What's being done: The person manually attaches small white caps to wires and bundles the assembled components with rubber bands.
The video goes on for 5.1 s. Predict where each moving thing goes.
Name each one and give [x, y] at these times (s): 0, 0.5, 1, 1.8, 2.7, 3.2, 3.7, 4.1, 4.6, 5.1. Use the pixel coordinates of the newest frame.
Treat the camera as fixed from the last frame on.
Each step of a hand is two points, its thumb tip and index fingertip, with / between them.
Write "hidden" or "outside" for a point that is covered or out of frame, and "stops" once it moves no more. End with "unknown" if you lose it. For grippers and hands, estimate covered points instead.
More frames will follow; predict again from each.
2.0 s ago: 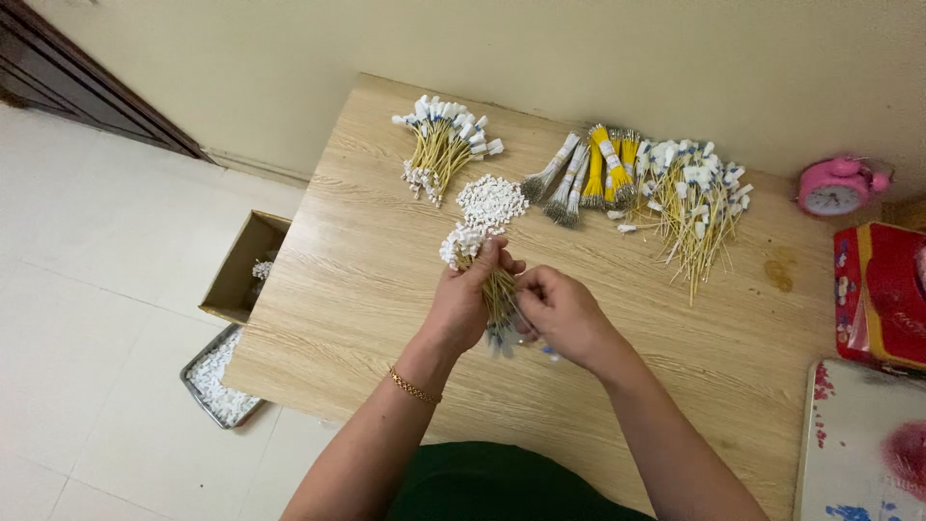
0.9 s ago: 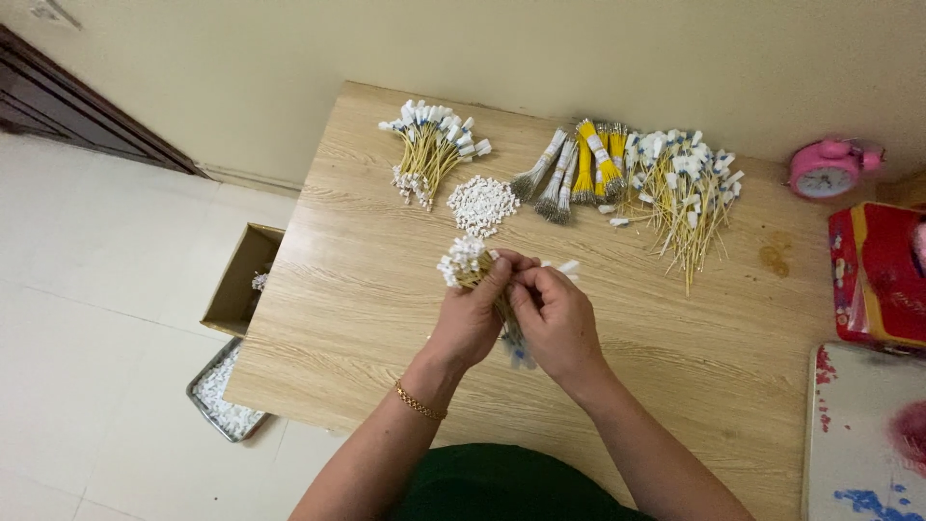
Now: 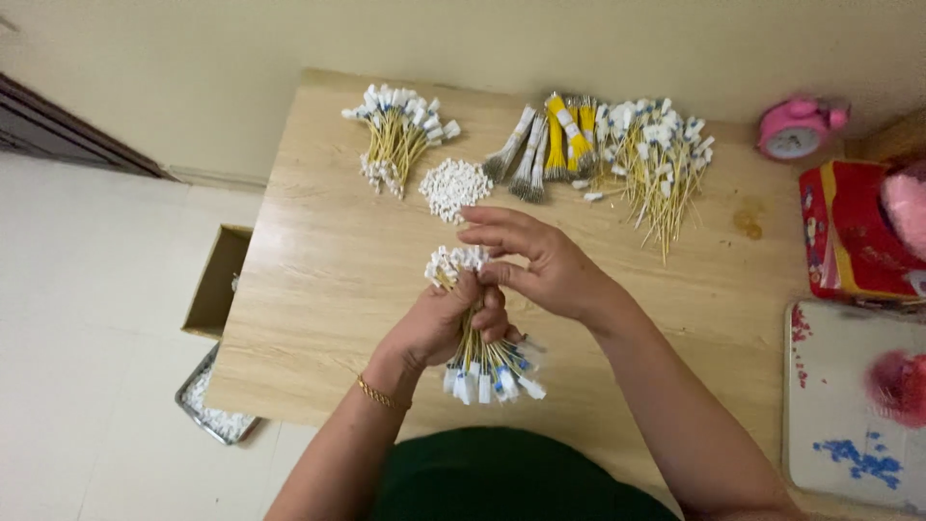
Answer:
bundle of yellow wires with white caps: [477, 327] [464, 331] [456, 357] [456, 337] [322, 340] [410, 332] [379, 333] [392, 368] [377, 347] [360, 324]
left hand: [466, 273]/[492, 303] [483, 296]/[491, 308] [445, 297]/[465, 313] [479, 301]/[486, 302] [312, 292]/[331, 300] [403, 290]/[417, 280] [352, 294]/[367, 293] [375, 342]/[384, 341] unknown
right hand: [483, 270]/[462, 240] [452, 267]/[428, 229] [461, 282]/[442, 262] [478, 292]/[471, 284] [461, 325]/[471, 320] [446, 318]/[458, 319] [430, 190]/[405, 168] [401, 140]/[368, 135] [382, 153]/[384, 153] [361, 117]/[368, 125]

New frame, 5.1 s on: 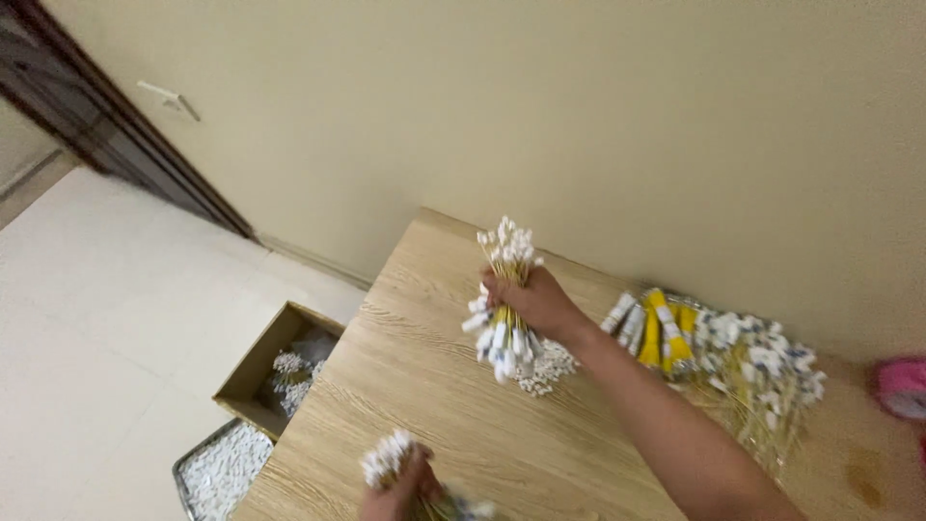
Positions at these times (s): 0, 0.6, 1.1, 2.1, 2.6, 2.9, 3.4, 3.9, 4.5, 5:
bundle of yellow wires with white caps: [417, 485] outside outside outside outside outside outside outside outside outside
second bundle of yellow wires with white caps: [508, 297] [627, 506] [629, 514] outside outside [662, 515] outside outside outside outside
left hand: [416, 478]/[422, 476] outside outside [599, 518]/outside outside outside outside outside outside outside
right hand: [490, 283]/[489, 285] [605, 499]/[603, 469] [621, 506]/[632, 468] outside/[643, 471] outside/[630, 488] outside/[629, 495] outside/[629, 482] outside outside/[644, 506] outside/[691, 501]

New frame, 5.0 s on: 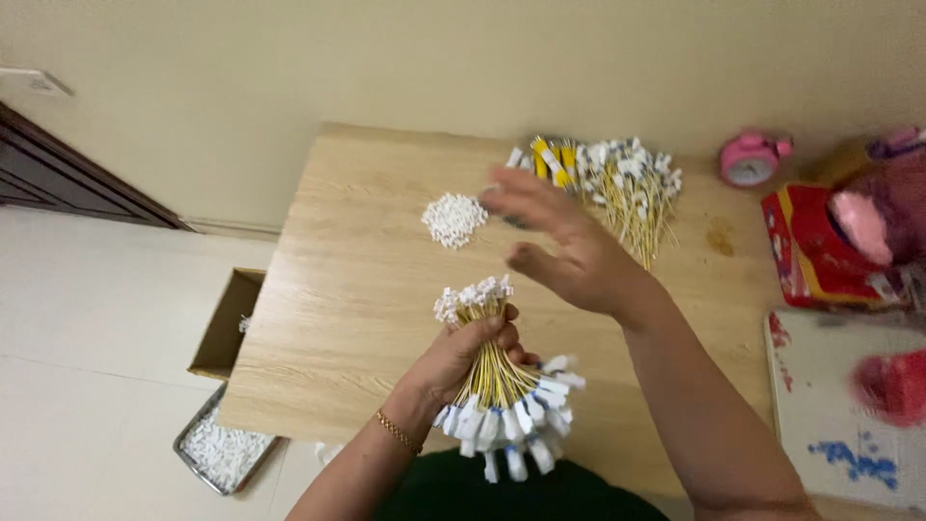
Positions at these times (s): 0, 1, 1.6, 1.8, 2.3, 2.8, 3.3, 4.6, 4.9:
bundle of yellow wires with white caps: [492, 370] [484, 395] [493, 390] [498, 387] [548, 373] [634, 413] [618, 417] [535, 296] [568, 325]
second bundle of yellow wires with white caps: [501, 370] [491, 394] [500, 390] [505, 387] [555, 373] [641, 414] [624, 419] [540, 296] [573, 325]
tan rubber band: hidden hidden hidden hidden hidden hidden hidden [729, 230] [680, 250]
left hand: [496, 321]/[514, 315] [499, 367]/[511, 362] [513, 351]/[519, 360] [518, 346]/[527, 353] [575, 332]/[583, 317] [662, 383]/[665, 360] [639, 367]/[642, 361] [494, 255]/[513, 261] [550, 275]/[564, 274]
right hand: [497, 265]/[487, 201] [491, 345]/[458, 302] [501, 323]/[471, 285] [499, 324]/[471, 283] [557, 340]/[529, 287] [655, 353]/[614, 318] [627, 366]/[598, 321] [736, 231]/[740, 233] [687, 251]/[684, 254]

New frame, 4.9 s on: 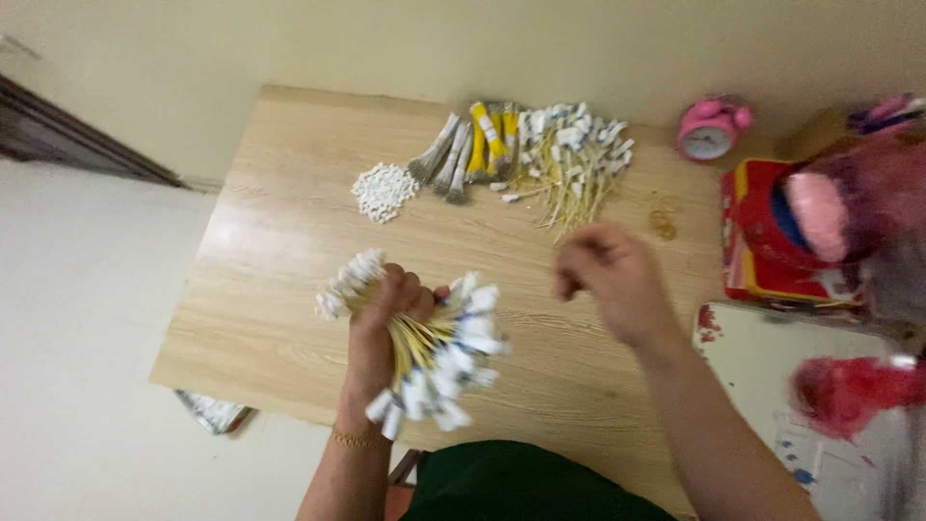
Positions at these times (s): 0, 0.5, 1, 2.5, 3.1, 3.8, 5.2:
bundle of yellow wires with white caps: [408, 336] [448, 373] [443, 379] [416, 355] [419, 337] [450, 352] [433, 337]
second bundle of yellow wires with white caps: [414, 336] [452, 372] [446, 379] [420, 354] [419, 337] [450, 352] [433, 337]
tan rubber band: [561, 249] [481, 321] [514, 287] hidden [458, 326] [463, 330] hidden
left hand: [391, 279]/[411, 277] [466, 328]/[468, 331] [465, 353]/[465, 347] [421, 324]/[416, 291] [475, 351]/[465, 324] [493, 379]/[467, 308] [467, 328]/[452, 291]
right hand: [567, 251]/[566, 254] [493, 318]/[491, 322] [536, 261]/[528, 277] [588, 276]/[507, 257] [455, 381]/[446, 323] [467, 324]/[464, 316] [357, 420]/[344, 318]

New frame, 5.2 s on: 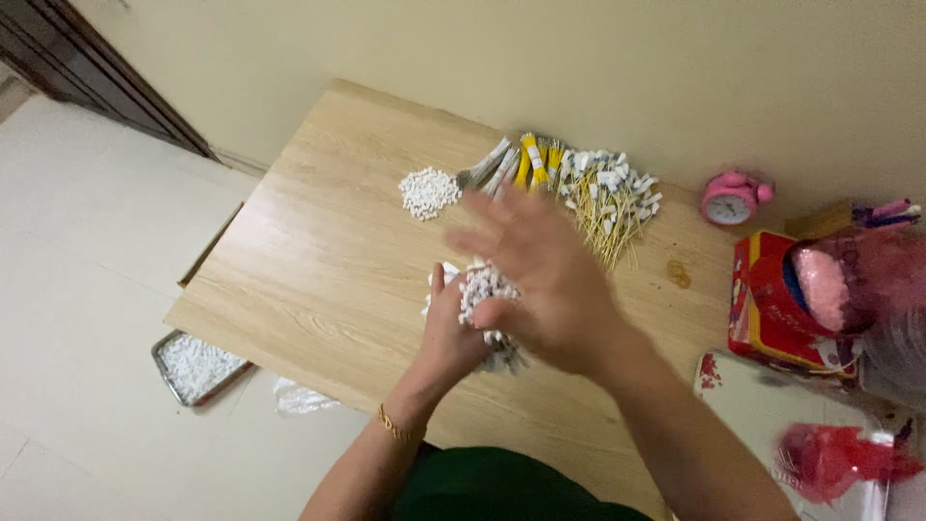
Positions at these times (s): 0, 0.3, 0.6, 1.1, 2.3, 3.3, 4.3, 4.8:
bundle of yellow wires with white caps: [480, 311] [474, 332] [466, 332] [455, 350] [170, 230] [235, 258] [232, 236] [238, 222]
second bundle of yellow wires with white caps: [480, 311] [474, 332] [466, 332] [455, 350] [170, 230] [235, 258] [232, 236] [238, 222]
left hand: [514, 309]/[506, 274] [513, 312]/[495, 263] [495, 301]/[480, 274] [446, 275]/[448, 255] [115, 243]/[142, 226] [239, 250]/[235, 259] [242, 235]/[238, 239] [268, 267]/[261, 270]
right hand: [466, 318]/[445, 251] [405, 325]/[430, 281] [423, 272]/[415, 260] [360, 303]/[370, 273] [329, 197]/[340, 207] [355, 194]/[351, 179] unknown

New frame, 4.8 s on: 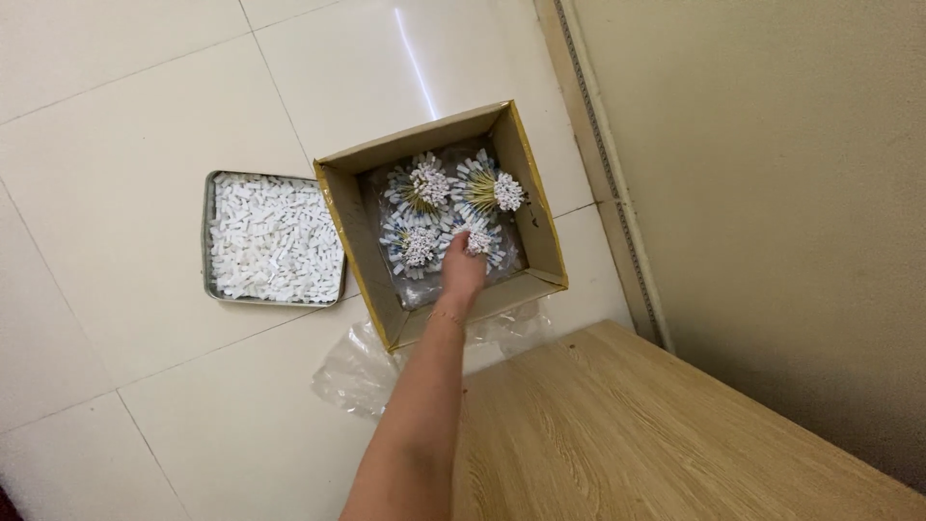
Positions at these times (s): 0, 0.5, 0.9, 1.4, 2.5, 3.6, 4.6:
left hand: [480, 256]/[466, 234] [437, 387]/[421, 413] [435, 490]/[440, 463] outside outside outside outside

